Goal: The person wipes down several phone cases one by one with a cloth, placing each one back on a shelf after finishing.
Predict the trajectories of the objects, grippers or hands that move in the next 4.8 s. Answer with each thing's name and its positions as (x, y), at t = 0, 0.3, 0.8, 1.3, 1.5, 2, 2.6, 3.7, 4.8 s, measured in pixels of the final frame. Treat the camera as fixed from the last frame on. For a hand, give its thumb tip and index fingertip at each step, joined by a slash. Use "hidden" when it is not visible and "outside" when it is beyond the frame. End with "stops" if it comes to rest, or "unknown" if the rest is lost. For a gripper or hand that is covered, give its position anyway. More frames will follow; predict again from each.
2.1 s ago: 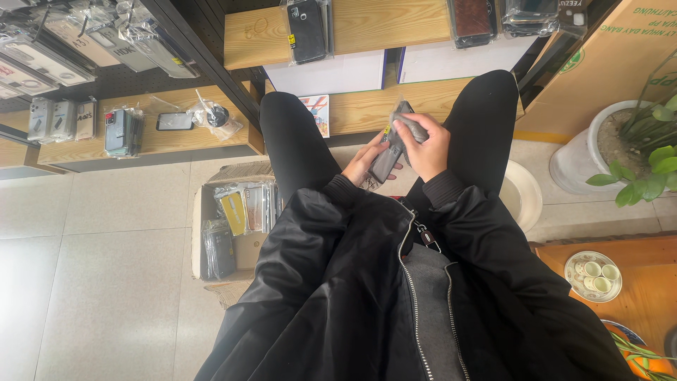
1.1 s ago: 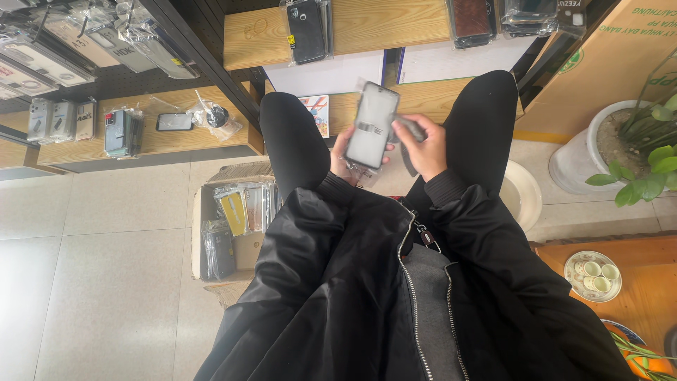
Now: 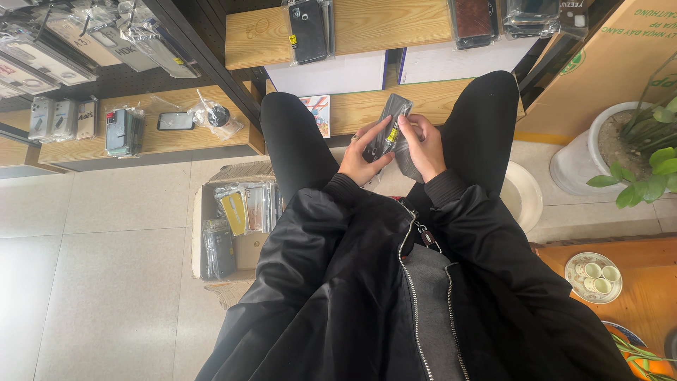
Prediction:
black phone case in plastic sleeve with yellow sticker: (387, 129) (392, 128) (387, 107) (361, 79) (307, 48) (303, 26) stops
brown phone case in plastic sleeve: (473, 16) (473, 16) (473, 16) (473, 16) (473, 16) (473, 16) (473, 16) (493, 5) (381, 59)
gray cleaning cloth: (408, 157) (414, 160) (405, 150) (392, 158) (393, 158) (389, 155) (435, 76) (452, 59) (402, 139)
left hand: (396, 156)/(391, 117) (386, 155)/(378, 117) (373, 124)/(378, 126) (350, 95)/(341, 91) (295, 62)/(289, 58) (281, 39)/(275, 24) (292, 82)/(289, 62) (298, 78)/(299, 64) (365, 77)/(365, 75)
right hand: (400, 116)/(398, 119) (418, 113)/(415, 116) (412, 108)/(414, 110) (386, 129)/(382, 118) (387, 134)/(383, 131) (387, 137)/(383, 136) (448, 47)/(445, 49) (463, 33)/(461, 43) (403, 104)/(402, 105)

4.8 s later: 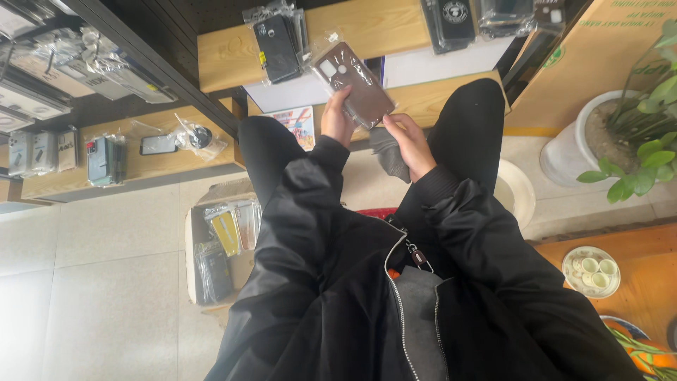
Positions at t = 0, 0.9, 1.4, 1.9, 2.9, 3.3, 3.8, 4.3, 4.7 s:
brown phone case in plastic sleeve: (354, 85) (343, 160) (348, 160) (358, 166) (359, 168) (353, 163) (351, 162) (339, 171) (326, 163)
gray cleaning cloth: (388, 152) (369, 154) (369, 154) (375, 145) (382, 136) (372, 145) (373, 144) (368, 151) (363, 170)
left hand: (347, 89)/(347, 87) (323, 143)/(337, 136) (332, 137)/(358, 134) (339, 143)/(370, 149) (335, 141)/(367, 143) (327, 136)/(351, 134) (336, 136)/(343, 138) (334, 131)/(336, 132) (311, 132)/(310, 132)
right hand: (386, 118)/(385, 118) (353, 161)/(355, 144) (355, 160)/(356, 148) (359, 149)/(362, 137) (367, 138)/(369, 127) (360, 150)/(359, 140) (357, 148)/(358, 138) (353, 156)/(353, 147) (350, 183)/(346, 172)

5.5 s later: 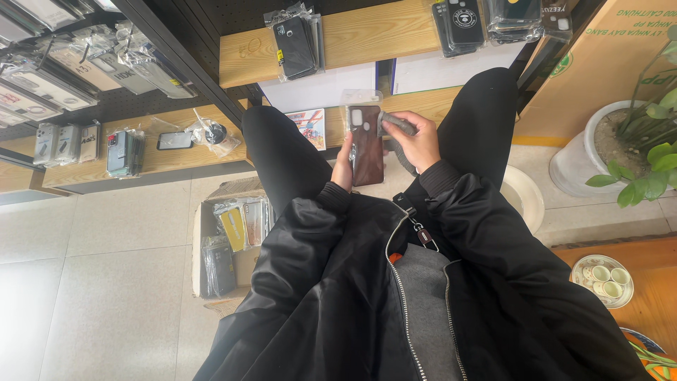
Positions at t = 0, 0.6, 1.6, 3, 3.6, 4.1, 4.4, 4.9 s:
brown phone case in plastic sleeve: (366, 145) (376, 158) (369, 149) (375, 159) (370, 152) (352, 143) (367, 148) (342, 140)
gray cleaning cloth: (398, 128) (390, 130) (400, 125) (389, 131) (389, 134) (385, 142) (399, 129) (381, 147)
left hand: (358, 128)/(370, 134) (362, 138)/(385, 155) (358, 141)/(357, 133) (375, 151)/(378, 148) (368, 143)/(369, 138) (343, 137)/(349, 133) (347, 141)/(356, 139) (337, 127)/(345, 125)
right hand: (382, 124)/(384, 115) (374, 132)/(376, 124) (384, 118)/(388, 110) (374, 132)/(376, 123) (372, 136)/(377, 127) (368, 138)/(370, 127) (382, 119)/(387, 111) (367, 150)/(367, 138)

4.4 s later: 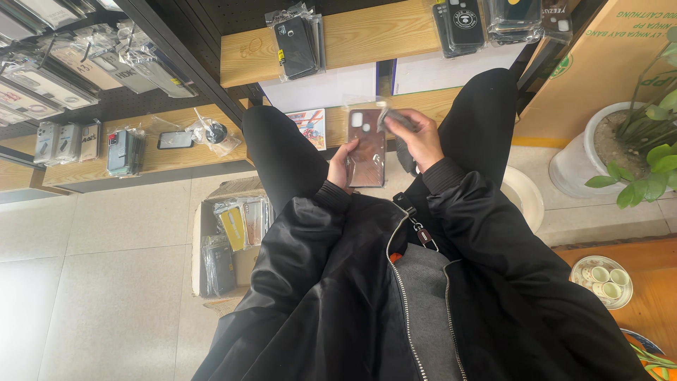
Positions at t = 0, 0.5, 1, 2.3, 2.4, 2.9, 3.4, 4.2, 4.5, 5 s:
brown phone case in plastic sleeve: (367, 148) (342, 140) (364, 148) (373, 155) (374, 156) (367, 150) (366, 149) (363, 152) (349, 144) (348, 143)
gray cleaning cloth: (400, 129) (381, 147) (381, 141) (398, 127) (397, 126) (394, 129) (386, 137) (380, 145) (372, 161) (370, 161)
left hand: (347, 141)/(356, 140) (338, 127)/(346, 125) (355, 138)/(353, 134) (356, 138)/(381, 143) (361, 139)/(382, 145) (354, 137)/(378, 143) (352, 131)/(368, 137) (340, 135)/(369, 137) (323, 130)/(348, 126) (337, 131)/(336, 137)
right hand: (382, 120)/(387, 112) (367, 150)/(368, 138) (367, 145)/(368, 135) (380, 122)/(384, 115) (379, 123)/(383, 116) (379, 125)/(383, 118) (371, 138)/(374, 129) (365, 148)/(363, 137) (358, 171)/(355, 160) (357, 169)/(354, 159)

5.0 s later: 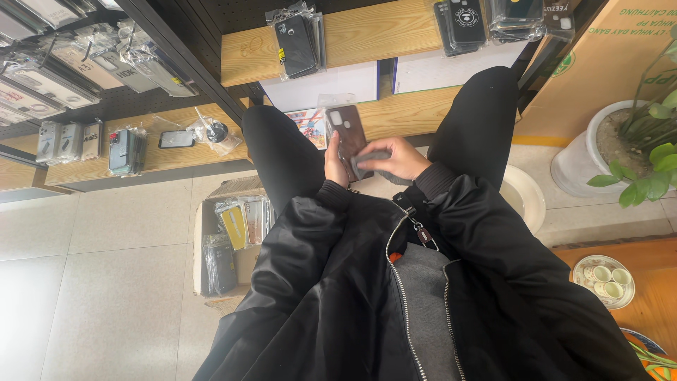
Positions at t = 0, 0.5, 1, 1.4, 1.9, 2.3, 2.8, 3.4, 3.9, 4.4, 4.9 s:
brown phone case in plastic sleeve: (349, 142) (348, 139) (347, 138) (368, 151) (375, 157) (374, 155) (367, 148) (362, 144) (369, 148) (372, 155) (371, 154)
gray cleaning cloth: (371, 160) (383, 152) (383, 157) (380, 157) (394, 130) (397, 128) (400, 127) (392, 132) (397, 128) (395, 132) (390, 137)
left hand: (338, 130)/(337, 136) (331, 131)/(339, 133) (330, 132)/(340, 134) (359, 143)/(367, 140) (361, 136)/(382, 141) (361, 134)/(386, 144) (360, 133)/(373, 138) (343, 129)/(361, 126) (362, 135)/(373, 133) (368, 136)/(380, 144) (351, 134)/(380, 143)
right hand: (358, 168)/(355, 158) (362, 148)/(362, 136) (362, 150)/(363, 142) (359, 159)/(357, 147) (380, 130)/(381, 122) (381, 126)/(383, 119) (383, 123)/(385, 116) (375, 133)/(377, 125) (381, 129)/(381, 120) (379, 130)/(382, 123) (373, 138)/(376, 127)

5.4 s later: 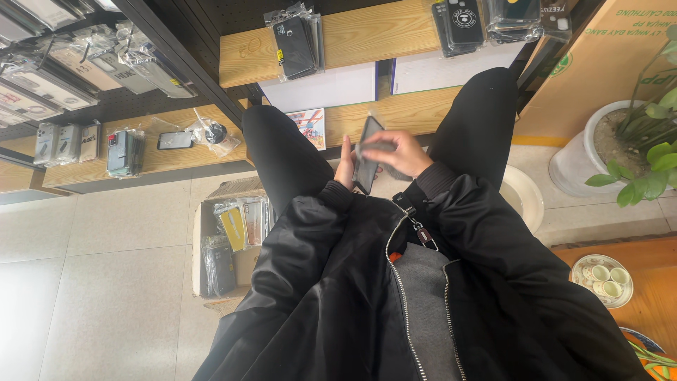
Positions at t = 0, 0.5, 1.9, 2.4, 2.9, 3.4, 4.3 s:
brown phone case in plastic sleeve: (368, 155) (372, 157) (370, 150) (374, 155) (371, 153) (371, 151) (345, 140)
gray cleaning cloth: (378, 151) (396, 128) (398, 126) (397, 126) (387, 137) (392, 134) (379, 150)
left hand: (345, 138)/(374, 147) (361, 137)/(379, 143) (363, 139)/(360, 142) (361, 139)/(383, 142) (358, 132)/(379, 136) (377, 131)/(371, 141) (330, 121)/(333, 128)
right hand: (363, 156)/(361, 144) (380, 123)/(384, 117) (381, 126)/(385, 119) (383, 127)/(385, 119) (369, 141)/(370, 132) (378, 132)/(380, 124) (363, 153)/(364, 143)

